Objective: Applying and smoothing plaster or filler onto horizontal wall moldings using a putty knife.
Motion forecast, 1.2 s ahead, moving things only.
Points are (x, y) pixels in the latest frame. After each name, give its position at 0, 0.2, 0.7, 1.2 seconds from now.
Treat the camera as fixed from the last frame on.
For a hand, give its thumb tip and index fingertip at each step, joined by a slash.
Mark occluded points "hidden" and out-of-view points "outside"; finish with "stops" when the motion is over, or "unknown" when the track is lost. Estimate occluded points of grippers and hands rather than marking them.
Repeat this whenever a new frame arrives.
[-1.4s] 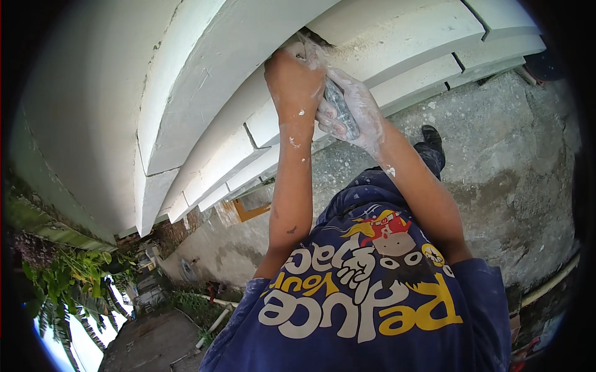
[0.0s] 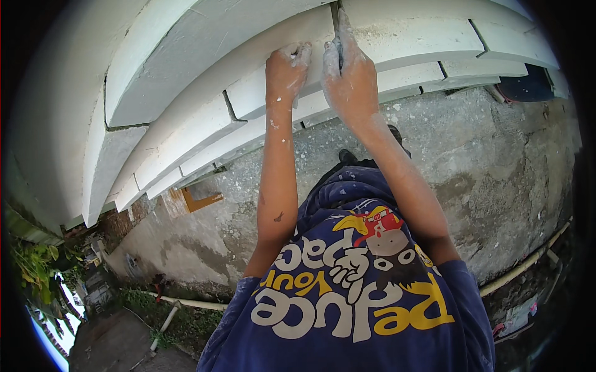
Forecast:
putty knife: (338, 43) (342, 43) (341, 46) (356, 43)
right hand: (329, 51)/(342, 20) (332, 57)/(345, 32) (337, 55)/(348, 30) (354, 51)/(351, 31)

